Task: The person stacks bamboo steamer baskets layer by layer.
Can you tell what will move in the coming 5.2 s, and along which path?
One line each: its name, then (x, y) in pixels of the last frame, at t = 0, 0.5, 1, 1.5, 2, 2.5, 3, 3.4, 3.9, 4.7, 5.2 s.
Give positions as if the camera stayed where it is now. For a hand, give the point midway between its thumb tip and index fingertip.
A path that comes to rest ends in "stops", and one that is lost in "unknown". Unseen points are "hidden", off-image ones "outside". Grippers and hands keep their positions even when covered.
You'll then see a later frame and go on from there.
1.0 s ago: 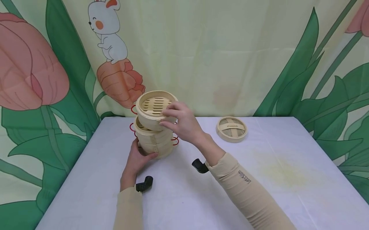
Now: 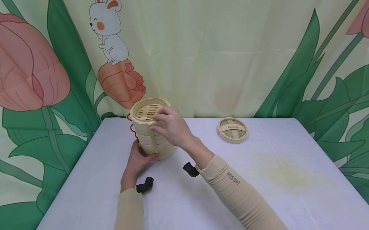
right hand: (152, 125) (152, 125) (152, 123) (159, 120) (174, 118) (195, 117) (208, 119) (218, 121) (229, 122) (233, 125) (233, 125)

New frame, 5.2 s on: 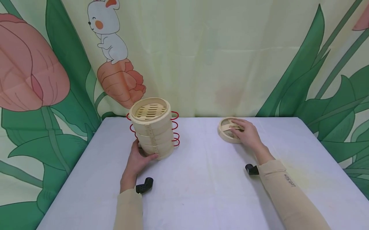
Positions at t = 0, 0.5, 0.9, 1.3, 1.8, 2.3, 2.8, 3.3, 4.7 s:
round bamboo steamer lid: (233, 130) (232, 130) (233, 130) (233, 129) (233, 129) (233, 130) (235, 125) (232, 121) (201, 104)
right hand: (234, 125) (233, 127) (234, 127) (235, 127) (235, 127) (236, 127) (238, 121) (234, 117) (204, 100)

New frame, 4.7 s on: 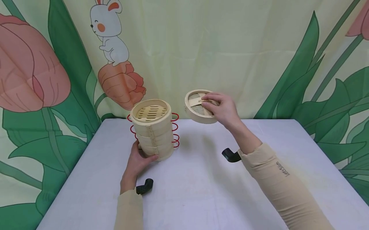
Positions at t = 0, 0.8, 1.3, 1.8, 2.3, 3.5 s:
round bamboo steamer lid: (202, 106) (182, 104) (170, 104) (158, 105) (150, 107) (147, 108)
right hand: (204, 102) (183, 100) (170, 99) (158, 100) (150, 101) (145, 101)

